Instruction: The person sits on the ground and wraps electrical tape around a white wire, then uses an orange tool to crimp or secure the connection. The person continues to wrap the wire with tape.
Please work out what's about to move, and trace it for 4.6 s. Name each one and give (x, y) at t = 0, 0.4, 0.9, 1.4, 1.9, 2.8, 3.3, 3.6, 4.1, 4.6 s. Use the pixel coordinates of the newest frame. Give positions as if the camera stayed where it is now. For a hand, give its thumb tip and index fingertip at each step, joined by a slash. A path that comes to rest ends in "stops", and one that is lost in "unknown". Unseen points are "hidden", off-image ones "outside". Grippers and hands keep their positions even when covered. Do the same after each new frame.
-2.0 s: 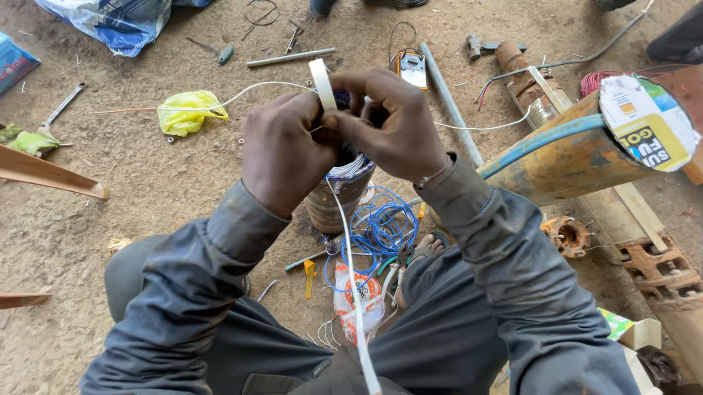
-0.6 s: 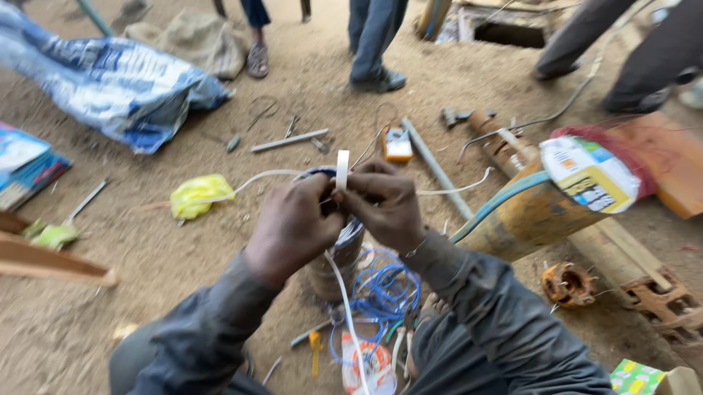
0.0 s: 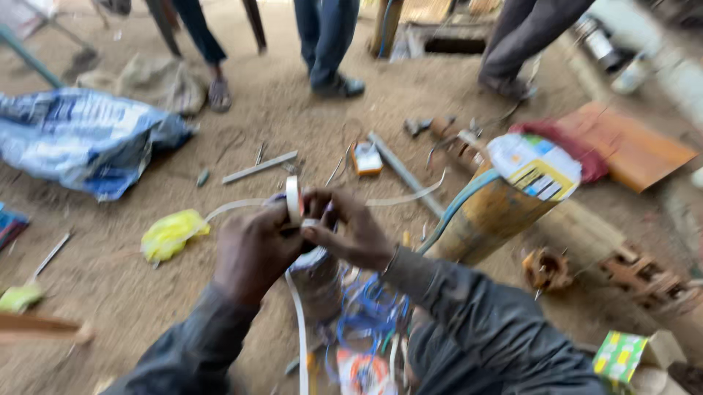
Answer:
white tape roll: (293, 200) (301, 250) (304, 209) (286, 202) (309, 247) (303, 200) (297, 214) (320, 191) (297, 199) (301, 241)
spliced white wires: (308, 223) (307, 227) (286, 236) (291, 223) (302, 216) (298, 221) (293, 222) (298, 214) stops
left hand: (316, 228)/(299, 218) (293, 222)/(290, 229) (297, 244)/(289, 241) (303, 232)/(294, 226) (299, 226)/(284, 234) (309, 226)/(298, 222) (296, 234)/(282, 229) (299, 221)/(288, 220) (302, 228)/(287, 222) (300, 222)/(286, 224)
right hand: (315, 224)/(313, 204) (320, 259)/(311, 247) (297, 229)/(296, 216) (307, 238)/(304, 221) (320, 258)/(317, 244) (308, 223)/(303, 205) (324, 236)/(318, 233) (310, 215)/(307, 203) (325, 227)/(321, 218) (307, 275)/(302, 242)

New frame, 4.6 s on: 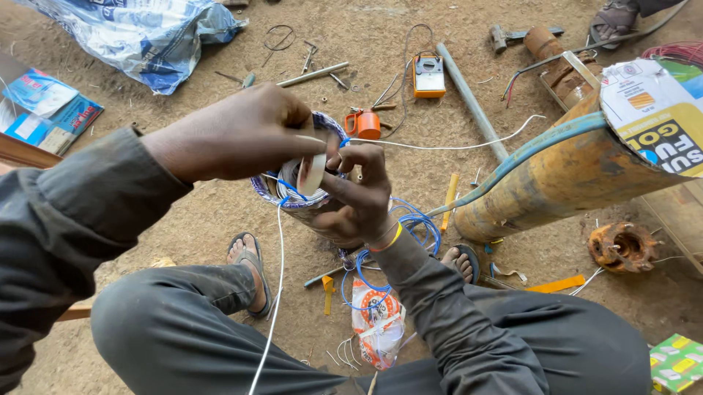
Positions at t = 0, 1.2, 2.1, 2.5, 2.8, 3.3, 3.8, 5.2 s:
white tape roll: (311, 173) (358, 128) (313, 172) (351, 112) (337, 154) (352, 109) (304, 148) (345, 150)
spliced white wires: (311, 138) (318, 140) (312, 136) (332, 144) (317, 133) (337, 140) (329, 117) (352, 126)
left hand: (312, 148)/(299, 148) (319, 135)/(303, 133) (308, 157)/(293, 144) (333, 146)/(317, 140) (315, 142)/(324, 125) (329, 149)/(320, 135) (324, 137)/(295, 121) (332, 148)/(345, 129)
right hand: (312, 216)/(313, 174) (331, 150)/(331, 134) (283, 219)/(309, 174) (348, 135)/(341, 121) (302, 175)/(320, 159) (346, 134)/(336, 120) (288, 174)/(310, 146) (332, 147)/(335, 135)

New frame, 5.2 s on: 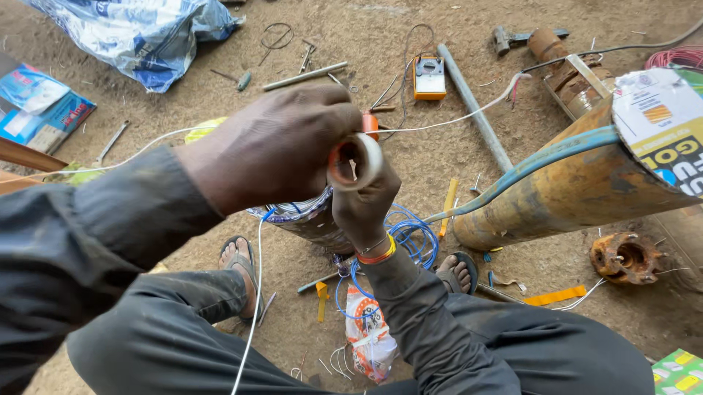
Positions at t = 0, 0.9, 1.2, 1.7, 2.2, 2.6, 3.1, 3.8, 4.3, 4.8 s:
white tape roll: (355, 162) hidden hidden hidden (231, 224) (276, 298) (278, 304) (265, 316) stops
orange-backed tape strip: (322, 300) (322, 300) (322, 300) (322, 300) (322, 300) (322, 300) (322, 300) (324, 247) (300, 245) (307, 236)
spliced white wires: (360, 133) (255, 113) (246, 126) (248, 108) (251, 91) (253, 75) (240, 79) (222, 84) stops
left hand: (339, 157)/(354, 137) (296, 164)/(280, 126) (308, 152)/(302, 133) unknown
right hand: (337, 152)/(341, 140) (316, 126)/(311, 105) (314, 136)/(310, 123) (334, 148)/(331, 146) unknown

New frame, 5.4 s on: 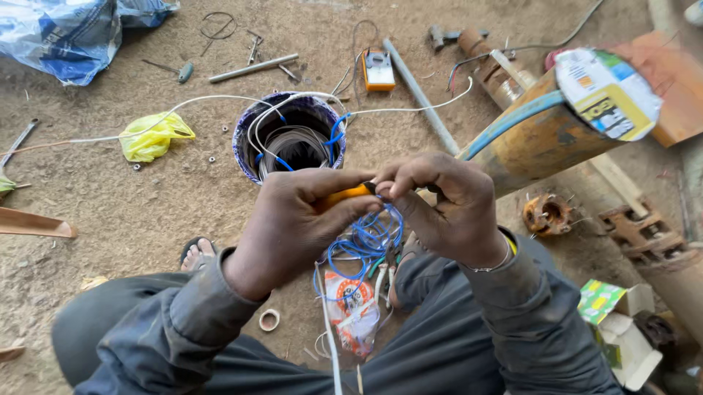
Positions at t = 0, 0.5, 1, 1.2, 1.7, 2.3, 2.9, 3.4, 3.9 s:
orange-backed tape strip: (346, 195) (339, 179) (345, 178) (349, 181) (348, 187) (363, 210) (358, 204) (356, 207) (367, 210)
spliced white wires: (316, 94) (348, 132) (345, 132) (338, 137) (329, 138) (339, 138) (316, 137) (317, 144) (319, 149)
left hand: (373, 203)/(370, 174) (343, 168)/(345, 160) (340, 165)/(345, 147) (338, 161)/(337, 152) (336, 169)/(339, 161) (329, 183)/(355, 166) (327, 184)/(350, 174) (320, 185)/(342, 179) (340, 189)/(353, 182)
right hand: (385, 187)/(397, 183) (391, 167)/(373, 157) (361, 159)/(362, 139) (357, 168)/(358, 140) (353, 168)/(345, 149) (353, 162)/(345, 147) (347, 158)/(339, 141) (348, 172)/(335, 153) (350, 178)/(336, 164)

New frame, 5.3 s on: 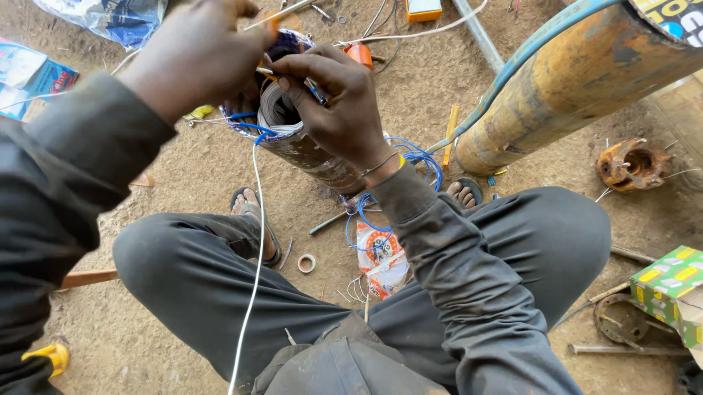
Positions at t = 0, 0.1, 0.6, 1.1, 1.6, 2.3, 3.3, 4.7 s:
orange-backed tape strip: (268, 33) (268, 46) (284, 113) (281, 102) (247, 23) hidden hidden (267, 26)
spliced white wires: (265, 71) (270, 67) (298, 70) (287, 59) (265, 68) (266, 65) (285, 45) (254, 64)
left hand: (262, 13)/outside (273, 29)/outside (272, 75)/(289, 49) (284, 80)/(292, 55) (247, 46)/outside (276, 96)/(280, 78) outside (242, 38)/(243, 39)
right hand: (284, 82)/(278, 63) (286, 79)/(281, 62) (297, 82)/(289, 75) (291, 82)/(285, 69) (280, 81)/(271, 55) (283, 79)/(274, 76) (281, 51)/(282, 39) (261, 74)/(261, 42)

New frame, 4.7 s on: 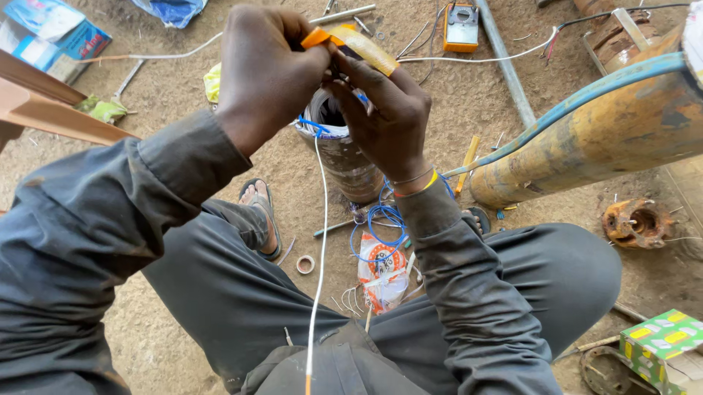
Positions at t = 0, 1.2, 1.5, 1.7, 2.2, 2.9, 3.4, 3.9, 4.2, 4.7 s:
orange-backed tape strip: (343, 39) (343, 80) (343, 52) (329, 78) (344, 115) (331, 41) (334, 81) (338, 129) (320, 34) (340, 94)
spliced white wires: (328, 72) (334, 87) (324, 83) (324, 86) (336, 68) (327, 78) (319, 85) (328, 78) (314, 76) (337, 75)
left hand: (318, 45)/(317, 46) (329, 67)/(334, 57) (313, 47)/(335, 36) (325, 70)/(309, 19) (328, 97)/(349, 82) (331, 43)/(324, 56) (315, 102)/(360, 88) (324, 94)/(342, 81) (323, 44)/(320, 43) (330, 76)/(334, 51)
right hand: (332, 82)/(342, 55) (343, 101)/(345, 91) (334, 88)/(337, 64) (334, 96)/(334, 82) (352, 90)/(339, 84) (338, 86)/(337, 65) (352, 94)/(336, 92) (342, 78)/(337, 72) (331, 82)/(330, 67) (360, 82)/(349, 75)

